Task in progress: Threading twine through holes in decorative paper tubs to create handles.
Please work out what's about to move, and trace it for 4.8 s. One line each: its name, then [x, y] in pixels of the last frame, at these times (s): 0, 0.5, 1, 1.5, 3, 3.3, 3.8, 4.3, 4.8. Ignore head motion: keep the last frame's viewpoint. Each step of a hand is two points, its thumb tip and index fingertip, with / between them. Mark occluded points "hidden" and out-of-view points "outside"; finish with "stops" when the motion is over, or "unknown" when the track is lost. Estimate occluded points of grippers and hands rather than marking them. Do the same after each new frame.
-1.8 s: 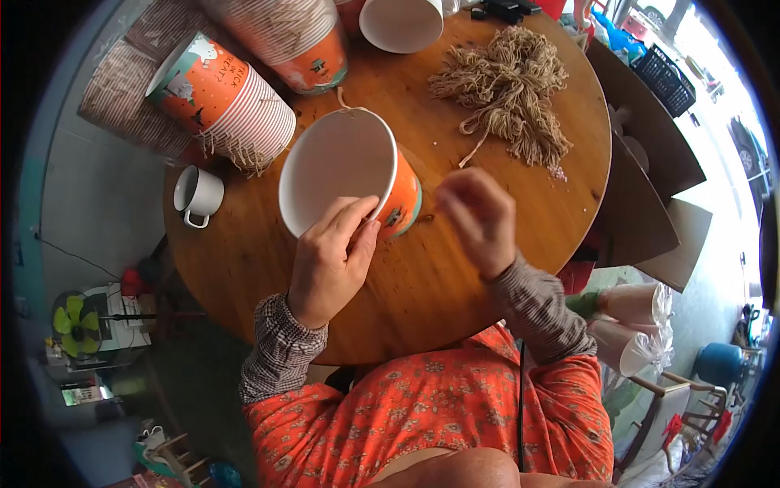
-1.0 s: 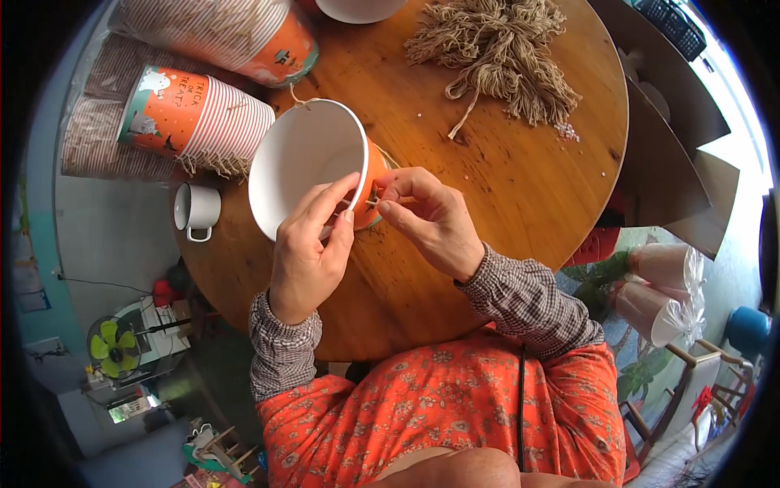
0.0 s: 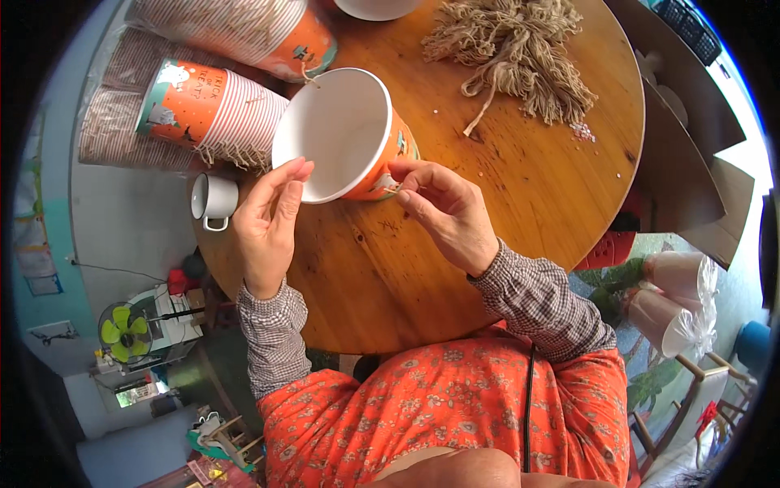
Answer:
orange Halloween paper tub: [344, 137] [330, 151] [336, 162] [340, 162] [306, 172] [307, 173] [308, 172] [317, 174] [309, 183]
strand of tan twine: [397, 187] [391, 191] [400, 143] [410, 148] [345, 131] [336, 130] [345, 151] [350, 164] [305, 179]
left hand: [296, 182]/[300, 162] [339, 205]/[333, 174] [369, 209]/[370, 167] [377, 211]/[379, 172] [362, 162]/[375, 165] [365, 166]/[379, 166] [358, 165]/[373, 172] [370, 183]/[379, 184] [335, 180]/[351, 183]
right hand: [402, 195]/[401, 193] [399, 196]/[400, 193] [399, 192]/[400, 189] [400, 193]/[403, 188] [386, 166]/[363, 144] [378, 167]/[346, 144] [394, 185]/[387, 153] [390, 157]/[390, 148] [390, 181]/[380, 176]

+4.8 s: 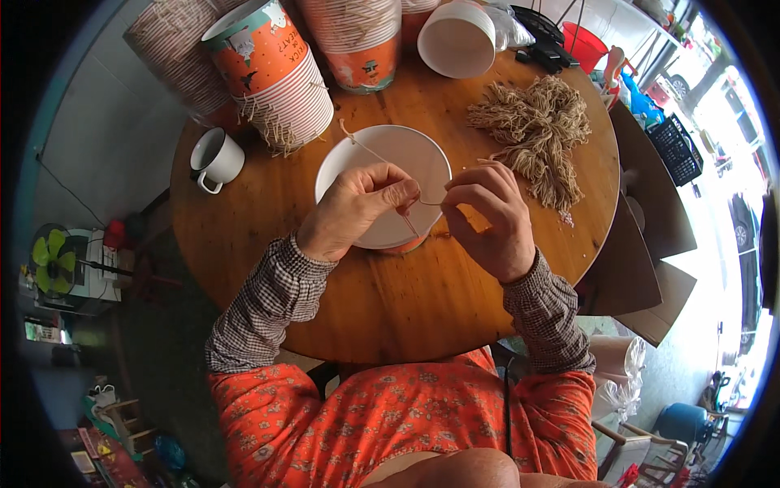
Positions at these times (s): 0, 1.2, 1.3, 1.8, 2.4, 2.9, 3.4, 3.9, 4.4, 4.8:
orange Halloween paper tub: [384, 181] [373, 180] [382, 177] [392, 177] [393, 181] [394, 183] [399, 185] [401, 188] [397, 190] [389, 197]
strand of tan twine: [400, 174] [368, 165] [377, 167] [398, 162] [399, 173] [401, 174] [399, 174] [405, 177] [413, 182] [399, 175]
left hand: [412, 187]/[416, 196] [359, 207]/[365, 205] [362, 198]/[367, 199] [371, 201]/[372, 198] [375, 200]/[371, 195] [379, 210]/[375, 202] [372, 205]/[384, 209] [377, 205]/[388, 205] [385, 234]/[390, 227] [401, 217]/[397, 205]
right hand: [452, 206]/[454, 199] [362, 201]/[364, 194] [371, 192]/[372, 188] [390, 200]/[392, 195] [389, 215]/[392, 206] [394, 213]/[399, 205] [397, 209]/[397, 201] [401, 208]/[396, 196] [419, 192]/[416, 182] [409, 197]/[406, 186]

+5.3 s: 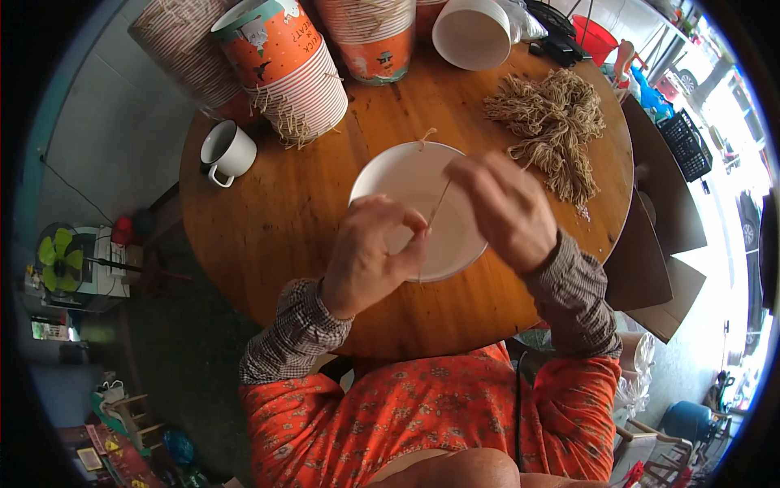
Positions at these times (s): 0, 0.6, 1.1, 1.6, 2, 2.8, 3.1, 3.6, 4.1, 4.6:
orange Halloween paper tub: [420, 210] [430, 189] [417, 160] outside [254, 28] [265, 31] stops
orange Halloween paper tub: [470, 39] [470, 39] [470, 39] [470, 39] [470, 39] [470, 39] [470, 39] [467, 45] [467, 49] [430, 81]
strand of tan twine: [442, 198] [476, 189] [448, 101] hidden hidden hidden hidden hidden hidden hidden
left hand: [421, 235]/[419, 227] [425, 261]/[430, 254] [390, 209]/[398, 198] [221, 52]/[226, 52] [213, 37]/[199, 49] [423, 14]/outside [464, 19]/[467, 7] [453, 10]/[456, 8] [443, 19]/[463, 10] [378, 59]/[389, 36]
right hand: [468, 199]/[453, 165] [500, 143]/[499, 138] [485, 206]/[482, 195] [486, 159]/[483, 154] [477, 168]/[476, 164] [473, 171]/[473, 166] [469, 170]/[469, 166] [477, 162]/[479, 160] [536, 131]/[535, 124] [534, 136]/[534, 115]

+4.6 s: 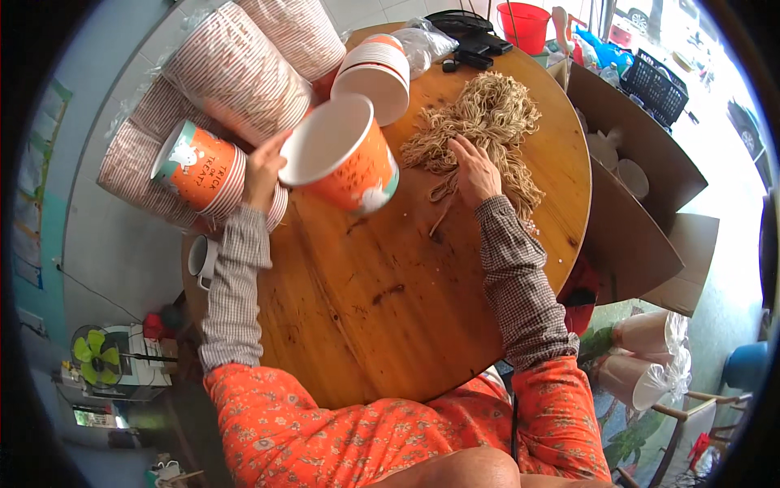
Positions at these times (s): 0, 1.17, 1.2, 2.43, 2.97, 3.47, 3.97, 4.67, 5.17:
orange Halloween paper tub: [341, 155] [329, 215] [329, 215] [297, 235] [299, 235] [301, 235] [297, 242] [290, 256] [301, 252]
strand of tan twine: hidden hidden hidden [385, 211] [391, 215] [396, 213] [395, 213] [374, 232] [342, 236]
left hand: [286, 157]/[292, 129] [307, 271]/[289, 249] [307, 271]/[289, 249] [319, 276]/[315, 268] unknown
right hand: [464, 164]/[456, 142] [453, 184]/[456, 181] [456, 184]/[458, 181] [344, 265]/[348, 262] [345, 268]/[351, 264] [345, 264]/[351, 261] [342, 263]/[348, 258] [334, 272]/[335, 251] [344, 243]/[341, 236]

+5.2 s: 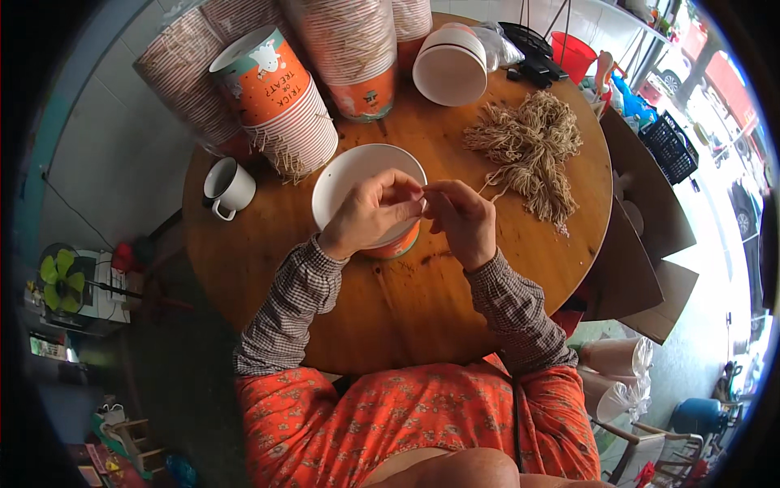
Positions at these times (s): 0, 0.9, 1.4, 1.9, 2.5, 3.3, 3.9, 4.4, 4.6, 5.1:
orange Halloween paper tub: [368, 196] [388, 193] [389, 193] [391, 195] [388, 195] [388, 195] [391, 190] [396, 201] stops
strand of tan twine: [429, 189] [461, 208] [458, 208] [448, 202] [460, 220] [455, 230] [455, 231] [450, 232] [452, 233] [462, 227]
left hand: [419, 199]/[418, 190] [443, 204]/[443, 211] [444, 206]/[446, 210] [428, 204]/[429, 207] [439, 202]/[449, 201] [442, 195]/[438, 197] [431, 197]/[442, 191] [429, 198]/[443, 198] [435, 200]/[447, 202] [443, 218]/[443, 215]
right hand: [429, 197]/[425, 190] [479, 184]/[473, 179] [462, 195]/[459, 189] [467, 192]/[472, 185] [453, 189]/[448, 187] [452, 208]/[455, 199] [455, 210]/[458, 201] [447, 213]/[454, 201] [452, 212]/[457, 195] [469, 195]/[473, 190]

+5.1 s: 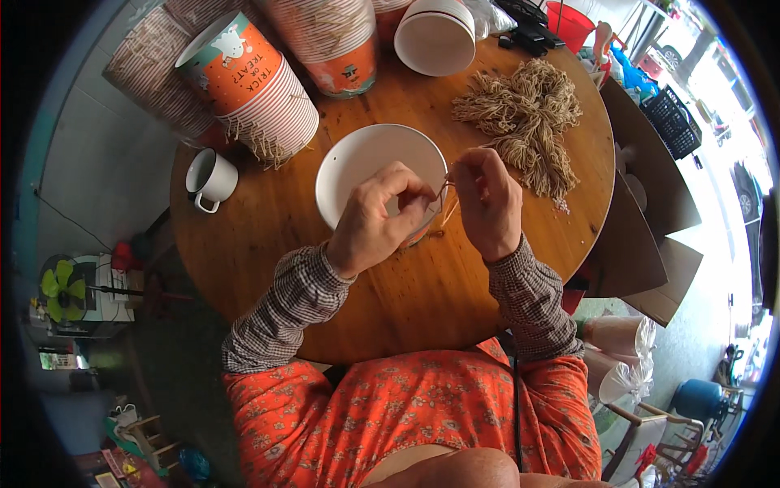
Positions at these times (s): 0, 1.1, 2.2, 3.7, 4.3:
orange Halloween paper tub: [380, 181] [384, 179] [431, 226] [433, 229] [430, 213]
strand of tan twine: [448, 207] [462, 171] [475, 203] [430, 236] hidden
left hand: [427, 199]/[427, 195] [440, 209]/[427, 212] [400, 241]/[406, 231] [452, 175]/[439, 167] [358, 244]/[374, 239]
right hand: [456, 171]/[460, 166] [490, 141]/[494, 130] [520, 77]/[511, 65] [580, 84]/[566, 74] [533, 171]/[528, 176]

